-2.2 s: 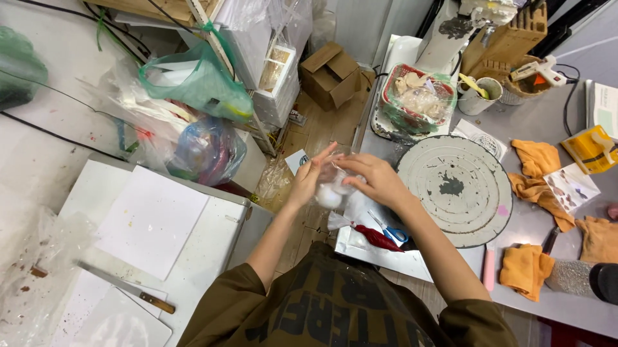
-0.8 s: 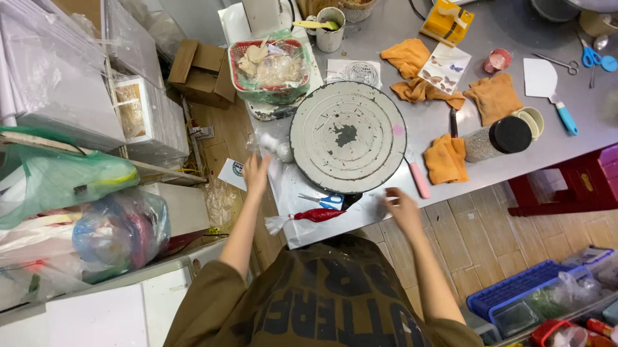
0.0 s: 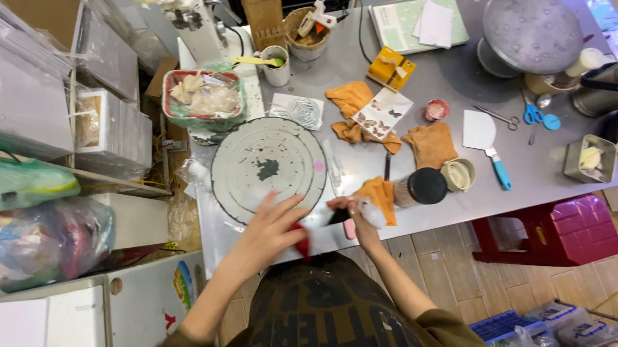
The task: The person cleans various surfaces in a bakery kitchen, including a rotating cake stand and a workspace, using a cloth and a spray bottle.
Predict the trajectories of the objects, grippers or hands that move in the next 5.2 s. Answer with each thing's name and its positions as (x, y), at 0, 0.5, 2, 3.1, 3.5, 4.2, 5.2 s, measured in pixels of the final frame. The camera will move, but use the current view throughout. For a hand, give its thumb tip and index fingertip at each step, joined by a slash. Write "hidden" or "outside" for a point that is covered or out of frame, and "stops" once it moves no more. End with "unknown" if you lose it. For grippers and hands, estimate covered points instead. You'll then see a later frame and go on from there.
red piping bag: (300, 241) (499, 208) (492, 201) stops
black piping bag: (342, 215) (484, 228) (457, 205) stops
packet of butterfly decorations: (382, 113) (382, 113) (293, 198) (237, 318) outside outside outside
left hand: (292, 237)/(297, 234) (360, 181)/(364, 165) (263, 197)/(253, 188) outside outside outside outside
right hand: (354, 203)/(342, 205) (504, 200)/(504, 198) (295, 216)/(298, 203) outside outside outside outside

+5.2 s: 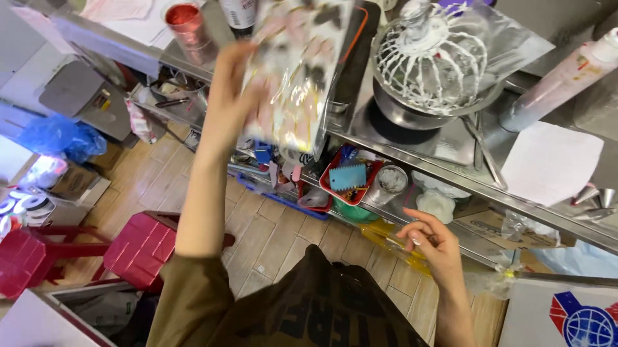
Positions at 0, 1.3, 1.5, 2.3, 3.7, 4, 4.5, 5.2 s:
left hand: (263, 93)/(254, 55) outside outside outside outside outside outside outside
right hand: (411, 232)/(406, 210) outside outside outside outside outside outside outside

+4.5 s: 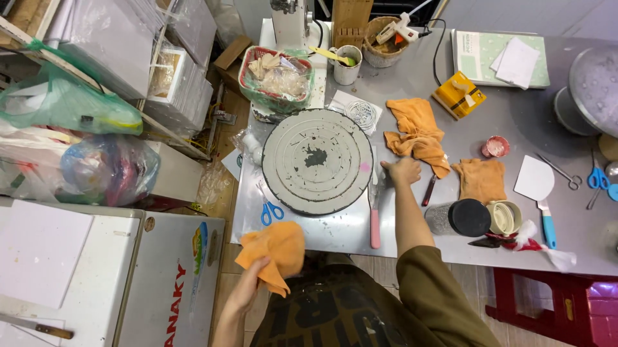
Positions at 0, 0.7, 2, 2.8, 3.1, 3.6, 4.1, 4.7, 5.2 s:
orange cloth with white smear: (273, 253) (320, 234) (196, 268) (240, 219) (241, 217) (235, 215) (248, 220) (241, 223) (169, 237)
brownish orange cloth: (480, 180) (480, 180) (480, 180) (480, 180) (480, 180) (480, 180) (480, 180) (519, 168) (341, 237)
blue-handled scissors: (269, 208) (269, 208) (269, 208) (331, 244) (310, 271) (401, 223) (403, 212) (392, 211) (392, 211)
pink-handled icing spatula: (374, 204) (374, 204) (374, 204) (374, 204) (374, 204) (393, 199) (399, 201) stops
translucent plastic scraper: (388, 172) (362, 201) hidden hidden hidden hidden hidden hidden hidden
left hand: (262, 258)/(273, 254) (336, 234)/(331, 218) (190, 279)/(191, 254) (256, 219)/(256, 202) (249, 217)/(247, 201) (222, 215)/(230, 206) (222, 227)/(227, 211) (217, 237)/(218, 219) (160, 245)/(170, 226)
right hand: (382, 163)/(402, 163) (360, 212)/(357, 220) (288, 229)/(289, 215) (328, 248)/(335, 240) (320, 265)/(315, 256) (397, 224)/(407, 222) (406, 214)/(409, 194) (526, 169)/(534, 166) (330, 261)/(343, 225)

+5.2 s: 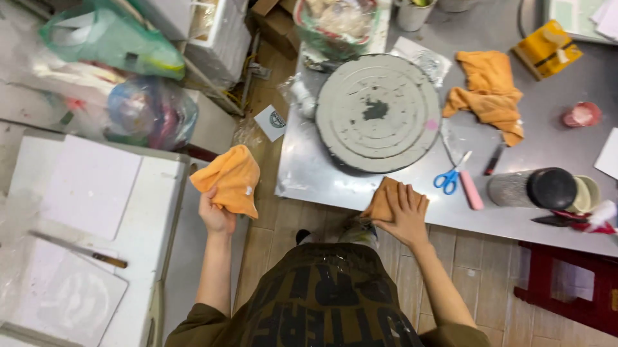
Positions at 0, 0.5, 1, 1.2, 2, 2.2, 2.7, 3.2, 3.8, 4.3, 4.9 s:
orange cloth with white smear: (229, 180) (202, 222) (227, 227) (250, 213) (245, 208) (217, 211) (196, 227) (223, 212) (234, 212) (320, 169) (370, 114)
brownish orange cloth: (391, 200) (332, 178) (309, 186) (378, 199) (441, 229) (343, 196) (320, 190) (356, 161) (342, 145) (501, 84) (541, 117)
left hand: (212, 190)/(220, 173) (187, 232)/(197, 215) (214, 234)/(224, 217) (235, 216)/(247, 202) (226, 213)/(241, 196) (200, 220)/(214, 201) (181, 240)/(192, 216) (207, 219)/(222, 196) (217, 220)/(232, 200) (295, 175)/(307, 154) (332, 121)/(345, 104)
right hand: (377, 224)/(394, 188) (314, 174)/(318, 151) (297, 195)/(292, 175) (361, 195)/(364, 177) (401, 221)/(422, 200) (322, 206)/(326, 185) (318, 208)/(311, 199) (347, 177)/(337, 165) (321, 160)/(320, 152) (500, 75)/(503, 66) (472, 106)/(471, 89)

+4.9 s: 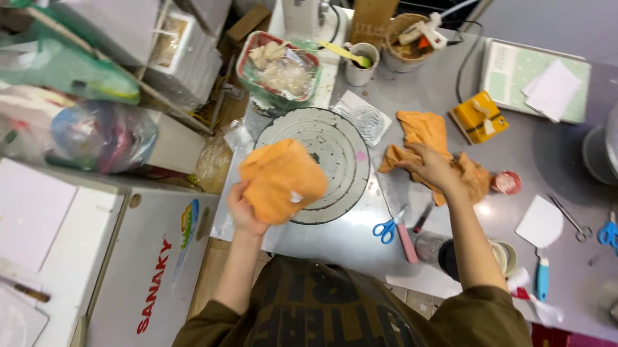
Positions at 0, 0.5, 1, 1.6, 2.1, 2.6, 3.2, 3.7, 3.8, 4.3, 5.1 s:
orange cloth with white smear: (282, 180) (328, 180) (339, 182) (322, 136) (297, 182) (298, 172) (306, 168) (307, 159) stops
long stained orange cloth: (408, 162) (408, 162) (408, 162) (408, 162) (408, 162) (408, 162) (408, 162) (408, 162) (408, 162) (458, 111) (258, 207)
blue-handled scissors: (388, 227) (388, 227) (388, 227) (388, 227) (388, 227) (388, 227) (387, 224) (353, 238) (349, 232) stops
left hand: (247, 181)/(267, 162) (303, 187)/(308, 173) (316, 195)/(312, 199) (297, 95)/(304, 101) (273, 212)/(274, 217) (287, 177)/(291, 157) (318, 201)/(317, 171) (305, 230)/(307, 207) (305, 228)/(307, 207) (304, 218)/(306, 197) (207, 180)/(234, 166)
right hand: (401, 166)/(404, 147) (372, 172)/(346, 161) (356, 209)/(351, 208) (382, 113)/(368, 113) (331, 227)/(327, 226) (336, 197)/(331, 190) (377, 236)/(385, 234) (367, 219)/(376, 213) (392, 193)/(397, 180) (460, 123)/(464, 112) (330, 185)/(323, 170)

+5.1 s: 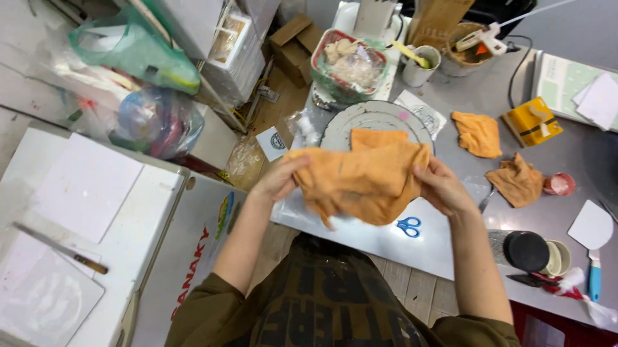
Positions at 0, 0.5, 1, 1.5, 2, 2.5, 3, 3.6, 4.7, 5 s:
long stained orange cloth: (359, 180) (359, 179) (391, 182) (406, 168) (395, 168) (312, 205) (375, 161) (396, 157) (327, 174) (342, 164)
plain orange cloth: (476, 133) (476, 133) (476, 133) (476, 133) (481, 130) (500, 105) (505, 148) (584, 184) (370, 154) (370, 154)
white packet with silver cake topper: (421, 111) (421, 111) (421, 111) (421, 111) (421, 111) (421, 111) (421, 111) (421, 111) (413, 100) (413, 108)
left hand: (306, 155)/(323, 146) (298, 136)/(301, 123) (308, 125)/(325, 124) (358, 165)/(382, 163) (333, 156)/(362, 152) (256, 207)/(284, 192) (322, 147)/(351, 143) (373, 162)/(358, 149) (294, 191)/(289, 174) (306, 179)/(304, 163)
right hand: (419, 167)/(406, 155) (471, 163)/(457, 148) (502, 172)/(473, 158) (393, 192)/(384, 173) (461, 144)/(480, 128) (510, 111)/(511, 114) (539, 158)/(530, 136) (610, 191)/(605, 169) (424, 111)/(422, 94) (402, 127)/(402, 106)

